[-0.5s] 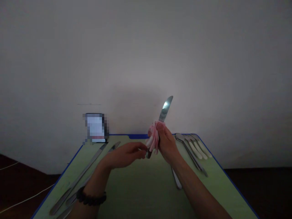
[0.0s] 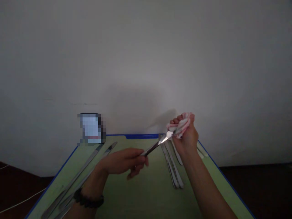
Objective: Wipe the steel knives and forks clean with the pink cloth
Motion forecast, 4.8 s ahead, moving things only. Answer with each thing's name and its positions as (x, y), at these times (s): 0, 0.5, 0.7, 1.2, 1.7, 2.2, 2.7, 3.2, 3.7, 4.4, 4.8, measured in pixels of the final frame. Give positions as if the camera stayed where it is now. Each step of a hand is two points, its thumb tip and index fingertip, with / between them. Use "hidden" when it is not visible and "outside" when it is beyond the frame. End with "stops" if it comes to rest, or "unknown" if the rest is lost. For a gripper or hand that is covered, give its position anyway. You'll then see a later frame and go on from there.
pink and white cloth: (181, 125) (165, 127) (176, 125) (152, 136) (174, 126) (162, 130) (165, 129) (156, 134) (136, 160) (137, 167) (146, 166)
steel table knife: (161, 142) (159, 136) (162, 138) (155, 135) (162, 138) (164, 134) (167, 132) (162, 124) (121, 140) (115, 146) (115, 146)
left hand: (149, 157)/(146, 167) (152, 148)/(144, 161) (151, 152)/(141, 165) (150, 148)/(144, 159) (150, 151)/(140, 163) (153, 148)/(145, 159) (150, 156)/(150, 165) (135, 136)/(133, 145) (97, 119)/(104, 134) (83, 122)/(89, 141) (70, 123)/(75, 139)
right hand: (191, 109)/(182, 119) (174, 116)/(161, 119) (187, 113)/(175, 113) (163, 124)/(148, 128) (187, 113)/(175, 114) (174, 119)/(160, 122) (175, 117)/(161, 121) (161, 119)/(150, 130) (129, 151)/(134, 162) (128, 157)/(136, 167) (136, 158)/(143, 167)

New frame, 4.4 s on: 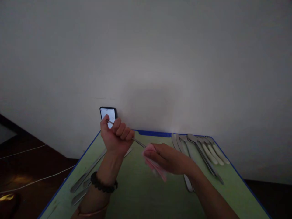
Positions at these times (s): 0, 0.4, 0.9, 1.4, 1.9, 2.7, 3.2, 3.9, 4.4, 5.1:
pink and white cloth: (154, 162) (164, 163) (167, 159) (158, 160) (162, 156) (164, 146) (168, 133) (174, 130) (174, 129) (190, 126)
steel table knife: (134, 139) (134, 139) (135, 138) (132, 137) (139, 137) (161, 131) (174, 124) (173, 137) (172, 137) (166, 139)
left hand: (107, 114)/(112, 132) (96, 114)/(100, 129) (101, 119)/(106, 132) (110, 117)/(112, 132) (120, 119)/(119, 131) (135, 124)/(138, 119) (167, 157)/(164, 167) (163, 146)/(158, 155) (164, 145)/(158, 154) (152, 149)/(142, 158)
right hand: (146, 151)/(152, 162) (154, 153)/(160, 163) (157, 149)/(162, 157) (148, 150)/(154, 157) (152, 148)/(158, 155) (159, 134)/(164, 144) (174, 119)/(165, 125) (189, 119)/(176, 123) (190, 121)/(173, 121) (202, 116)/(188, 116)

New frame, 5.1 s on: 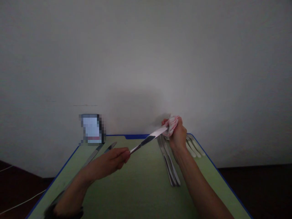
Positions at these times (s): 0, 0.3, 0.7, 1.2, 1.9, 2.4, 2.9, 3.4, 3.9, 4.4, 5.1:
pink and white cloth: (171, 126) (132, 145) (136, 146) (136, 146) (136, 146) (136, 146) (136, 146) (136, 146) (136, 146) (138, 143) (146, 146)
steel table knife: (147, 141) (105, 150) (126, 168) (156, 163) (164, 162) (167, 158) (165, 157) (161, 166) stops
steel table knife: (83, 190) (83, 190) (83, 190) (83, 190) (83, 190) (83, 190) (83, 190) (83, 190) (83, 190) (101, 178) hidden
left hand: (133, 152)/(125, 162) (106, 152)/(105, 164) (128, 170)/(129, 182) (154, 163)/(147, 160) (158, 177)/(161, 163) (165, 169)/(162, 153) (165, 169)/(161, 152) (164, 167)/(160, 151) (139, 183)/(142, 166) (109, 188)/(112, 170) unknown
right hand: (177, 116)/(167, 117) (140, 132)/(130, 141) (150, 150)/(147, 148) (168, 167)/(164, 160) (171, 168)/(164, 159) (172, 168)/(164, 156) (170, 166)/(164, 156) (170, 166)/(165, 155) (166, 170)/(164, 154) (138, 160)/(141, 145) (145, 143)/(147, 145)

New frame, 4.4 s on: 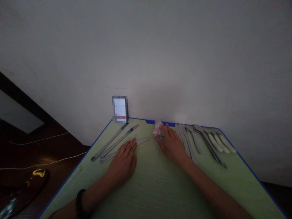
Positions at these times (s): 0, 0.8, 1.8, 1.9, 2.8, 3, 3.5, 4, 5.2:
pink and white cloth: (158, 129) (165, 133) (160, 129) (160, 130) (160, 127) (154, 124) (151, 125) (173, 112) (181, 110)
steel table knife: (125, 150) hidden (151, 135) (151, 137) (154, 127) (151, 122) (154, 124) (169, 124) (173, 131)
right hand: (159, 140)/(162, 129) (167, 127)/(168, 129) (157, 123)/(159, 124) (155, 124)/(160, 124) (157, 117)/(158, 119) (155, 114)/(152, 119) (152, 116)/(148, 118) (179, 100)/(170, 104) (190, 98)/(177, 100)

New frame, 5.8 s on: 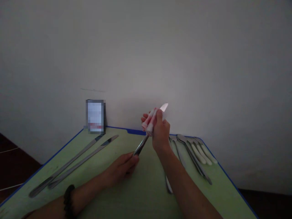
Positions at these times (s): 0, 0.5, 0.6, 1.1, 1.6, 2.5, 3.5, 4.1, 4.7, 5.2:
pink and white cloth: (151, 122) (165, 118) (160, 120) (137, 132) (167, 117) (156, 120) (141, 128) (159, 119) (147, 128) (137, 133)
steel table knife: (147, 136) (155, 134) (153, 134) (144, 126) (156, 135) (153, 137) (143, 140) (153, 136) (147, 136) (141, 130)
left hand: (139, 157)/(132, 168) (138, 155)/(134, 167) (138, 155)/(134, 166) (136, 149)/(133, 159) (140, 161)/(135, 171) (137, 160)/(141, 154) (137, 159)/(138, 158) (137, 162)/(139, 166) (139, 159)/(141, 162) (138, 157)/(140, 161)
right hand: (160, 109)/(149, 114) (177, 104)/(161, 111) (170, 107)/(155, 114) (144, 118)/(133, 128) (182, 105)/(162, 109) (165, 104)/(155, 111) (146, 114)/(142, 123) (167, 105)/(156, 113) (156, 114)/(149, 122) (137, 120)/(134, 124)

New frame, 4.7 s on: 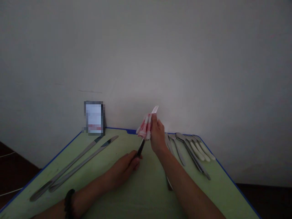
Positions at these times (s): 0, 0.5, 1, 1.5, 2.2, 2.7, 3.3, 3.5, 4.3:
pink and white cloth: (145, 127) (135, 133) (161, 114) (142, 127) (163, 116) (155, 120) (155, 119) (162, 116) (138, 128)
steel table knife: (146, 136) (139, 130) (150, 137) (144, 134) (151, 137) (151, 137) (151, 134) (152, 137) (142, 132)
left hand: (138, 158)/(140, 162) (137, 157)/(139, 160) (137, 157)/(134, 168) (138, 155)/(134, 168) (138, 159)/(133, 171) (140, 161)/(138, 174) (140, 160)/(139, 168) (140, 161)/(137, 170) (139, 161)/(136, 170)
right hand: (153, 113)/(146, 122) (135, 120)/(132, 124) (172, 100)/(160, 102) (151, 112)/(139, 119) (175, 100)/(160, 107) (165, 104)/(153, 112) (161, 102)/(151, 111) (172, 97)/(159, 107) (142, 114)/(134, 121)

